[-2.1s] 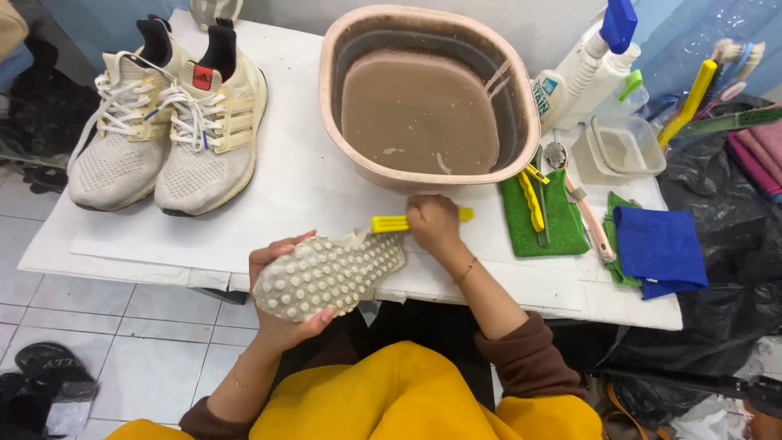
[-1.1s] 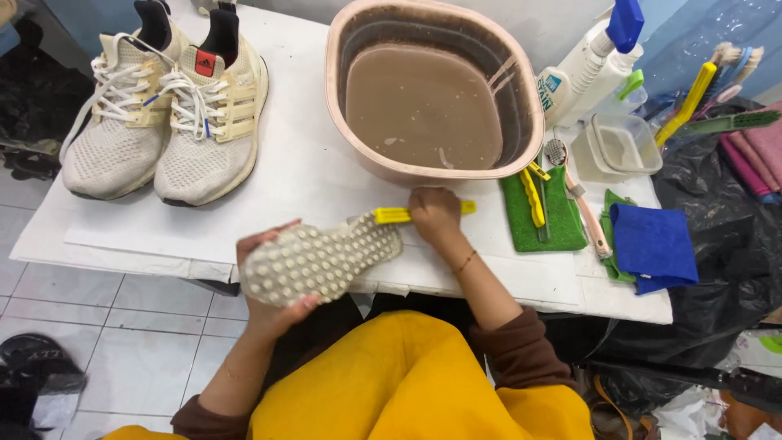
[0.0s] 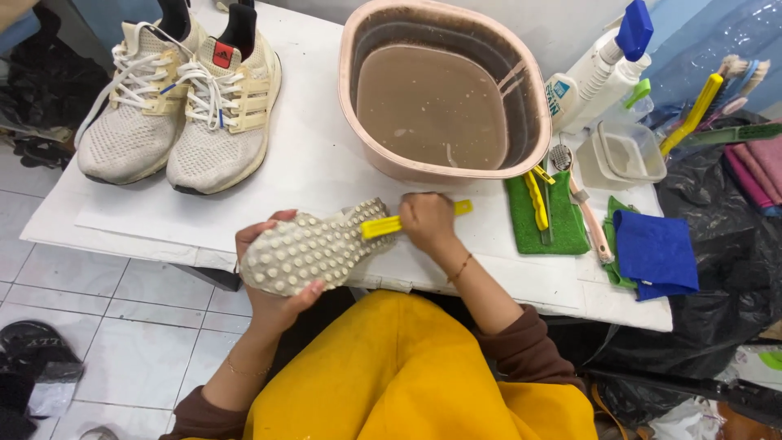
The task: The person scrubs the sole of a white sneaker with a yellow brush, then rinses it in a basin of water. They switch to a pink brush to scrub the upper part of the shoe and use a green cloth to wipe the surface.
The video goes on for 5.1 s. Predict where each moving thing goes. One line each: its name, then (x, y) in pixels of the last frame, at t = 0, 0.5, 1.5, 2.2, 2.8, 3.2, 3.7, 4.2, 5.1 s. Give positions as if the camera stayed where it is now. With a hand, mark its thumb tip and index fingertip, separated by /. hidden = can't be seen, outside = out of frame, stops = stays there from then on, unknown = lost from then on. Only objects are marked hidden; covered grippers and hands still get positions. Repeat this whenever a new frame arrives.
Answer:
yellow long-handled scrub brush: (415, 219) (416, 217) (428, 217) (399, 224) (404, 228) (393, 229) (416, 212) (388, 228) (391, 218)
left hand: (329, 286)/(269, 228) (339, 288)/(278, 230) (325, 280)/(263, 227) (338, 286)/(272, 234) (332, 286)/(263, 234) (329, 283)/(262, 231) (324, 274)/(267, 214) (343, 279)/(297, 213) (351, 276)/(309, 211)
right hand: (403, 210)/(409, 217) (404, 206)/(405, 216) (417, 206)/(421, 218) (389, 214)/(389, 223) (394, 218)/(398, 228) (383, 219)/(383, 231) (405, 201)/(406, 212) (376, 216)/(381, 229) (380, 204)/(383, 216)

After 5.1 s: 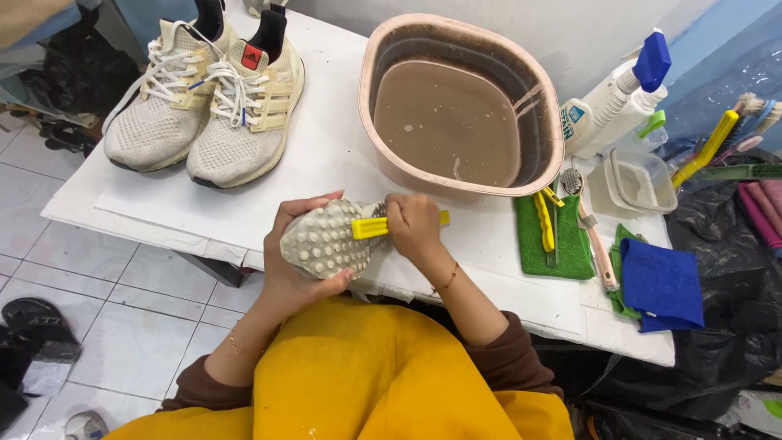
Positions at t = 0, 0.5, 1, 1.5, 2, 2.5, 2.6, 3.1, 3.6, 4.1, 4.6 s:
white sneaker with studded sole: (334, 237) (324, 233) (336, 239) (319, 228) (324, 236) (312, 217) (322, 224) (309, 214) (315, 217) (313, 217) (321, 228)
yellow long-handled scrub brush: (400, 224) (424, 213) (403, 212) (417, 210) (402, 219) (421, 221) (397, 232) (424, 219) (401, 223) (415, 212) (404, 207)
left hand: (357, 273)/(322, 207) (336, 265)/(296, 202) (351, 274)/(311, 210) (326, 259)/(285, 195) (340, 270)/(298, 204) (325, 254)/(273, 184) (346, 269)/(288, 193) (326, 238)/(267, 180) (334, 239)/(271, 192) (313, 241)/(266, 187) (328, 258)/(291, 193)
right hand: (390, 209)/(392, 221) (417, 198)/(416, 213) (394, 200)/(393, 215) (408, 197)/(410, 206) (395, 205)/(394, 220) (409, 208)/(411, 224) (388, 219)/(388, 233) (415, 206)/(416, 220) (394, 209)/(393, 223) (405, 198)/(404, 212) (394, 189)/(397, 206)

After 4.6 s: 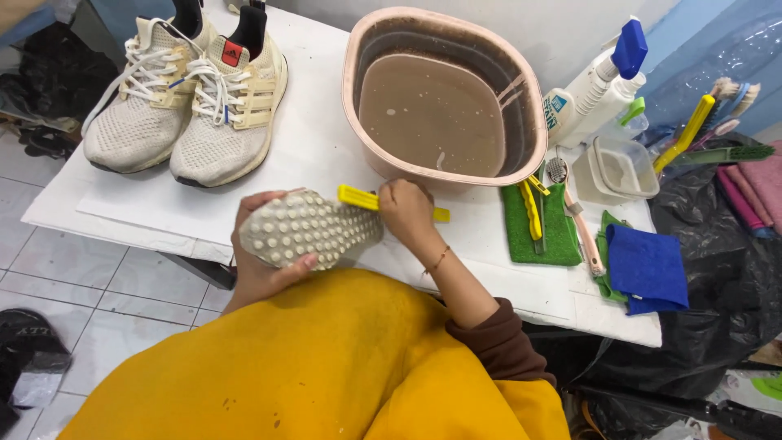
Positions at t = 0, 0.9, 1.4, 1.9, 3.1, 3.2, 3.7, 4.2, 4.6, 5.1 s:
white sneaker with studded sole: (310, 229) (296, 195) (333, 157) (338, 191) (324, 209) (326, 211) (315, 220) (329, 207) (336, 202) (330, 190)
yellow long-handled scrub brush: (393, 204) (470, 217) (470, 225) (665, 203) (671, 200) (675, 196) (672, 200) (476, 242) (394, 232) (409, 235)
left hand: (319, 258)/(279, 195) (244, 189)/(224, 157) (260, 80)/(300, 56) (292, 180)/(285, 147) (284, 208)/(276, 168) (288, 212)/(279, 171) (278, 213)/(271, 172) (292, 187)/(294, 150) (301, 182)/(305, 148) (282, 161)/(289, 125)
right hand: (383, 187)/(386, 204) (462, 201)/(463, 213) (459, 212)/(464, 226) (654, 157)/(655, 196) (659, 200)/(671, 178) (663, 193)/(662, 188) (657, 195)/(665, 191) (461, 245)/(467, 230) (382, 234)/(386, 227) (392, 237)/(396, 230)

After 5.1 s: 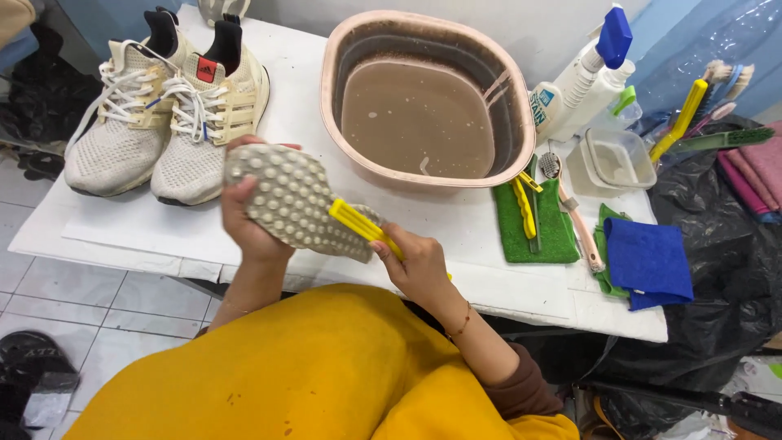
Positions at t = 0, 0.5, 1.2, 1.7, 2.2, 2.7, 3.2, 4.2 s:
white sneaker with studded sole: (301, 204) (315, 209) (314, 207) (338, 218) (310, 207) (318, 212) (316, 214) (311, 204)
yellow long-handled scrub brush: (391, 242) (396, 241) (403, 249) (406, 235) (405, 249) (377, 241) (371, 247) (368, 252)
left hand: (246, 179)/(254, 142) (270, 189)/(277, 150) (264, 186)/(275, 144) (298, 196)/(317, 162) (232, 174)/(266, 141) (255, 186)/(299, 160) (244, 196)/(290, 165) (237, 192)/(275, 162)
right hand: (374, 245)/(379, 237) (384, 240)/(386, 233) (391, 251)/(393, 243) (389, 242)/(396, 228) (388, 254)/(393, 245) (363, 245)/(368, 237) (360, 249)/(362, 242) (355, 253)/(358, 243)

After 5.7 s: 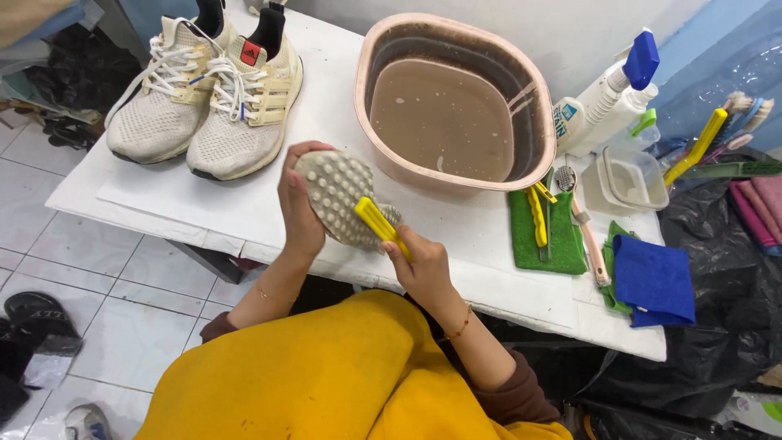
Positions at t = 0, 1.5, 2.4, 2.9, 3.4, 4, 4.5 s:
white sneaker with studded sole: (345, 200) (361, 206) (356, 198) (431, 140) (446, 80) (447, 72) (401, 165)
yellow long-handled scrub brush: (400, 244) (423, 220) (466, 219) (658, 222) (682, 215) (587, 151) (552, 169)
left hand: (278, 173)/(322, 148) (332, 180)/(357, 159) (327, 166)/(353, 146) (398, 81)/(427, 70) (409, 23)/(432, 3) (439, 4)/outside (369, 164)/(386, 121)
right hand: (387, 244)/(391, 238) (415, 216)/(413, 216) (453, 213)/(457, 215) (643, 214)/(655, 202) (672, 208)/(669, 206) (571, 147)/(574, 147) (538, 172)/(544, 165)

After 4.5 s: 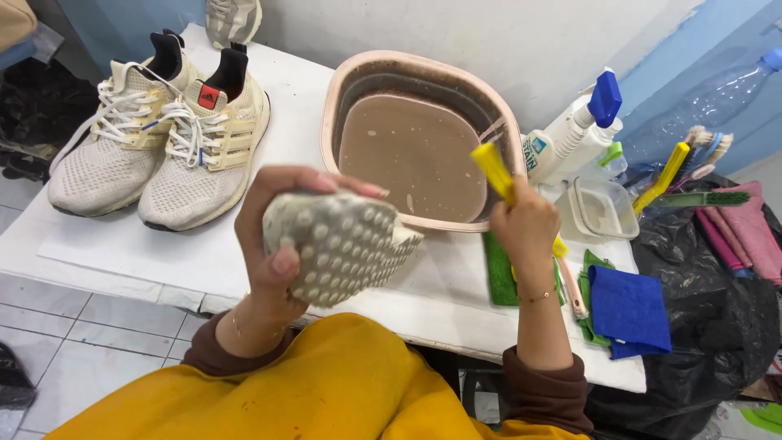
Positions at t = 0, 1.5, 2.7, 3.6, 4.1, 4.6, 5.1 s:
white sneaker with studded sole: (338, 244) (369, 274) (371, 272) (375, 279) (383, 279) (388, 280) (391, 282)
yellow long-handled scrub brush: (520, 202) (432, 226) (446, 213) (442, 228) (444, 235) (464, 220) (439, 245)
left hand: (297, 252)/(325, 191) (326, 230)/(369, 217) (336, 225)/(373, 219) (333, 239)/(382, 228) (345, 236)/(391, 231) (356, 235)/(397, 228) (362, 228)/(407, 227)
right hand: (507, 205)/(513, 198) (411, 208)/(420, 220) (431, 194)/(438, 208) (430, 207)/(435, 219) (427, 215)/(437, 226) (448, 202)/(456, 212) (414, 224)/(424, 237)

